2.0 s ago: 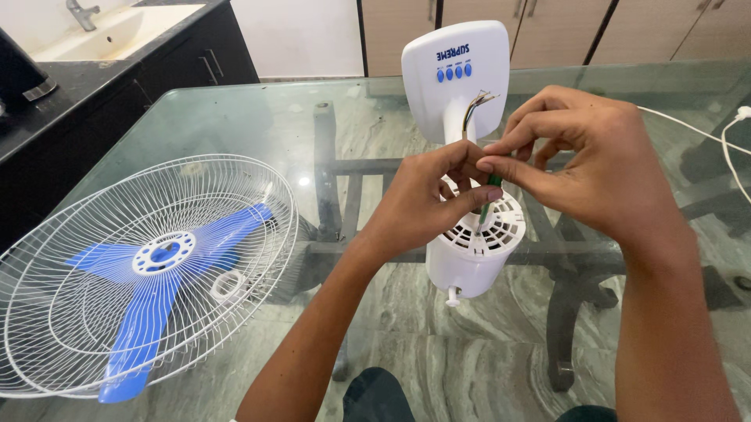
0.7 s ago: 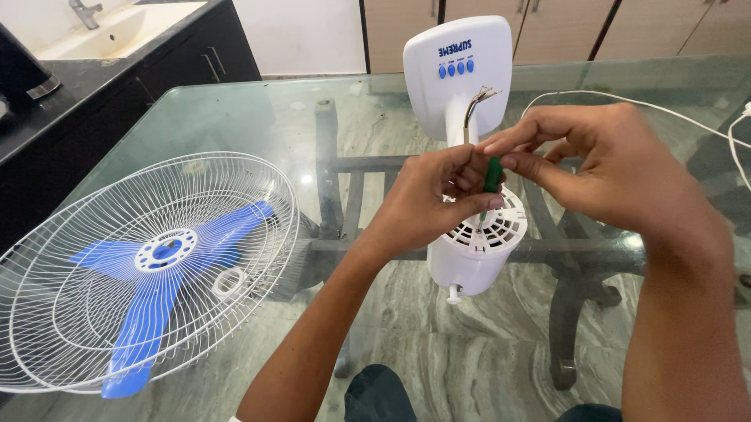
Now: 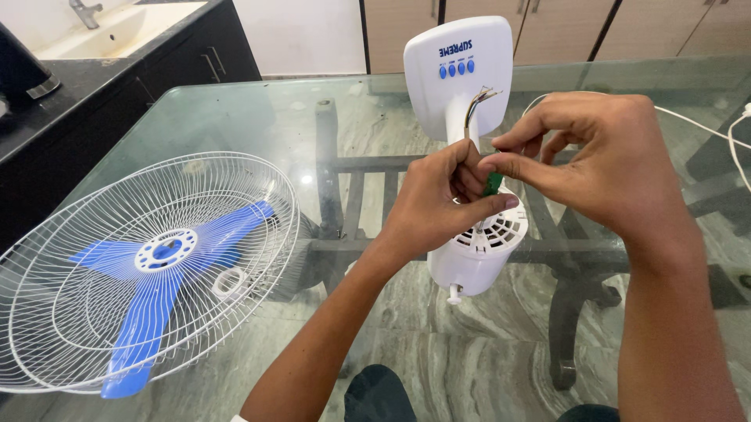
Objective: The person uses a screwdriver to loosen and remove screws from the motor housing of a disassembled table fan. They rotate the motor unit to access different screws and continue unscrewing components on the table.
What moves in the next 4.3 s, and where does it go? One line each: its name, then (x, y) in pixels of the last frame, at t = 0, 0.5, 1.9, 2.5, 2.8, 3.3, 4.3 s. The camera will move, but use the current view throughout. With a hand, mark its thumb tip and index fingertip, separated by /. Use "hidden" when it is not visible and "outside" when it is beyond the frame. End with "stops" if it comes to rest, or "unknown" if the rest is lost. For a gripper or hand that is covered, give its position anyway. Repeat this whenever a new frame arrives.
left hand: (512, 205)/(476, 191) (499, 203)/(508, 175) (509, 205)/(508, 179) (525, 205)/(480, 194) (515, 214)/(495, 185) (508, 210)/(481, 191) (507, 205)/(488, 188)
right hand: (493, 163)/(504, 142) (519, 171)/(489, 149) (534, 182)/(487, 152) (504, 169)/(503, 145) (511, 175)/(501, 152) (523, 183)/(494, 169) (488, 175)/(492, 149)

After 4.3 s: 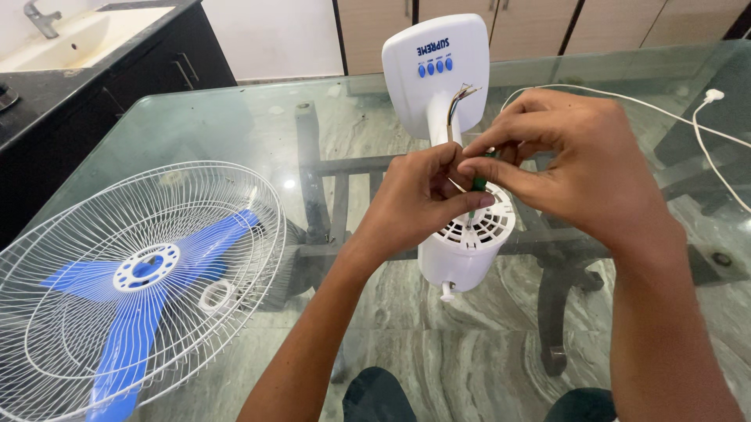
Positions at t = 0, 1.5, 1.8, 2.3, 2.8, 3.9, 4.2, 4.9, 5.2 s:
green-handled screwdriver: (479, 184) (480, 184) (479, 185) (470, 188) (469, 189) (509, 146) (509, 153) stops
small metal screw: (471, 227) (471, 227) (471, 227) hidden hidden hidden hidden (321, 236) (322, 236)
left hand: (490, 201)/(471, 185) (481, 205)/(467, 189) (482, 205)/(463, 190) (473, 218)/(473, 203) (480, 220)/(455, 209) (460, 217)/(459, 215) (402, 193)/(397, 193) (317, 239)/(320, 229) (319, 237)/(321, 230)
right hand: (469, 173)/(472, 147) (478, 175)/(476, 121) (476, 169)/(476, 138) (487, 185)/(439, 147) (471, 185)/(469, 140) (502, 125)/(509, 89) (505, 131)/(508, 94) (512, 128)/(520, 92) (506, 130)/(513, 96)

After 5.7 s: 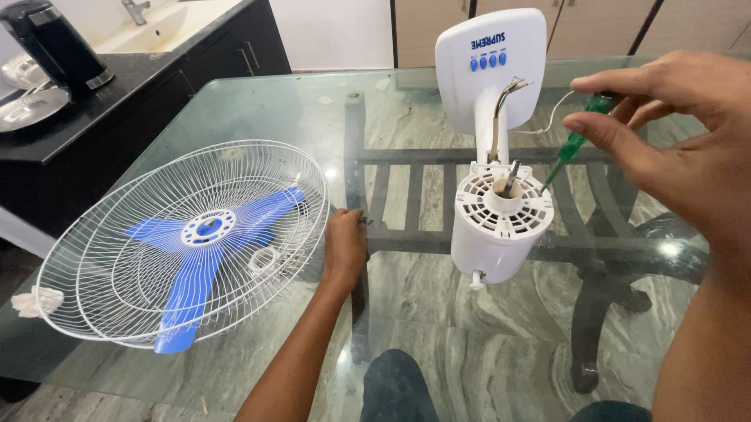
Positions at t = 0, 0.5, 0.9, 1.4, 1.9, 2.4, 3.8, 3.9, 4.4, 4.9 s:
green-handled screwdriver: (574, 143) (576, 137) (553, 131) (587, 128) (562, 137) (540, 163) (532, 164) stops
white table fan body with motor housing: (501, 210) (501, 210) (506, 203) (509, 206) (521, 200) stops
left hand: (361, 223)/(362, 208) (356, 219)/(354, 196) (469, 227)/(456, 173) (490, 248)/(473, 175) (538, 250)/(475, 178) (542, 252)/(482, 177) (536, 257)/(484, 176) stops
right hand: (570, 124)/(582, 84) (574, 114)/(590, 78) (556, 116)/(574, 81) (593, 106)/(619, 82) (567, 121)/(582, 102) (544, 164)/(533, 142) (523, 168)/(523, 148) (519, 165)/(522, 144) (518, 164)/(521, 148) (521, 163)/(521, 150)

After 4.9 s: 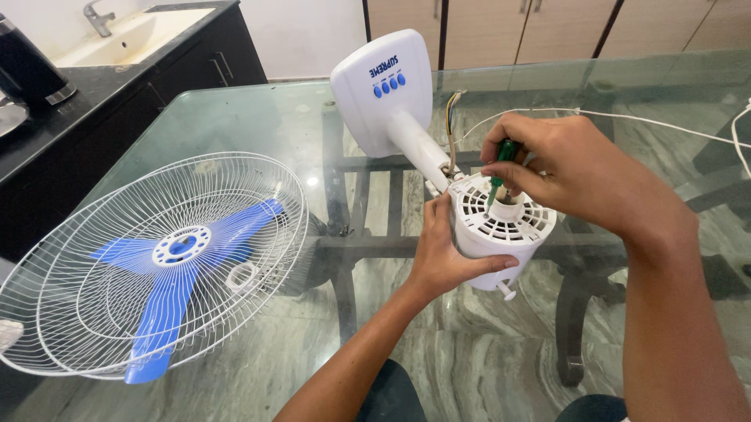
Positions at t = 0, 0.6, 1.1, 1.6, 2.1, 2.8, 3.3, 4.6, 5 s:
left hand: (512, 265)/(459, 185) (513, 266)/(460, 187) (513, 265)/(460, 187) (511, 267)/(463, 186) (486, 185)/(503, 140) (502, 192)/(506, 146) (511, 199)/(505, 179) (529, 200)/(489, 185) (515, 186)/(517, 165)
right hand: (492, 175)/(492, 162) (491, 166)/(481, 148) (501, 160)/(492, 145) (502, 170)/(491, 158) (495, 171)/(488, 164) (490, 187)/(488, 157) (506, 151)/(525, 133) (508, 155)/(516, 137) (520, 159)/(510, 139)

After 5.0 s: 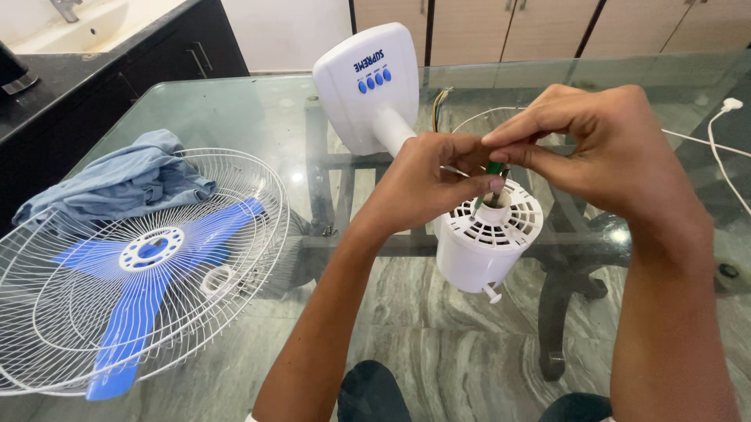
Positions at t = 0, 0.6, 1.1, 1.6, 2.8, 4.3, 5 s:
left hand: (500, 186)/(502, 164) (503, 189)/(482, 172) (506, 180)/(471, 173) (496, 182)/(501, 163) (508, 184)/(475, 171) (509, 187)/(475, 175) (493, 185)/(499, 160)
right hand: (505, 159)/(495, 138) (493, 199)/(476, 142) (482, 151)/(495, 134) (497, 152)/(492, 129) (484, 152)/(495, 130) (480, 154)/(495, 140) (502, 155)/(489, 139)

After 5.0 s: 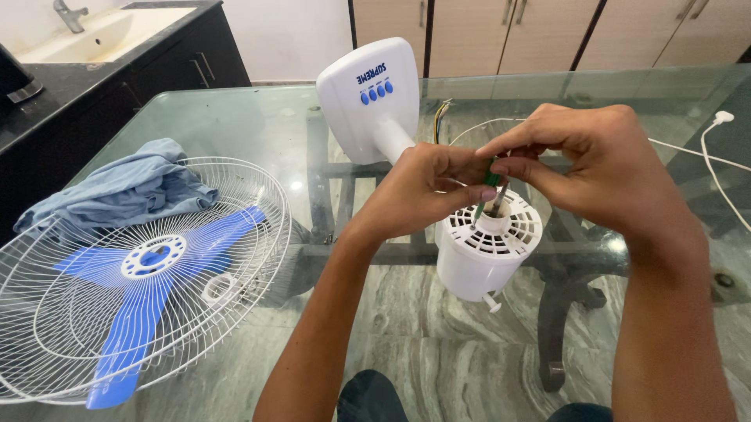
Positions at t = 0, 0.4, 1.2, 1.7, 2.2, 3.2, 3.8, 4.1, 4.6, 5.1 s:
green-handled screwdriver: (490, 181) (485, 181) (482, 186) (483, 184) (483, 184) (485, 185) (489, 184) (487, 186) (477, 189) (488, 186)
left hand: (494, 197)/(500, 173) (499, 198)/(478, 183) (501, 197)/(466, 186) (502, 195)/(467, 187) (498, 204)/(485, 186) (502, 205)/(470, 188) (497, 208)/(498, 184) (503, 214)/(490, 180) (512, 206)/(479, 191) (495, 213)/(501, 189)
right hand: (504, 168)/(490, 153) (482, 180)/(481, 138) (482, 171)/(501, 161) (481, 170)/(507, 160) (491, 175)/(486, 156) (478, 175)/(491, 148) (497, 175)/(489, 150) (508, 184)/(481, 166) (480, 181)/(490, 157) (503, 176)/(489, 153)

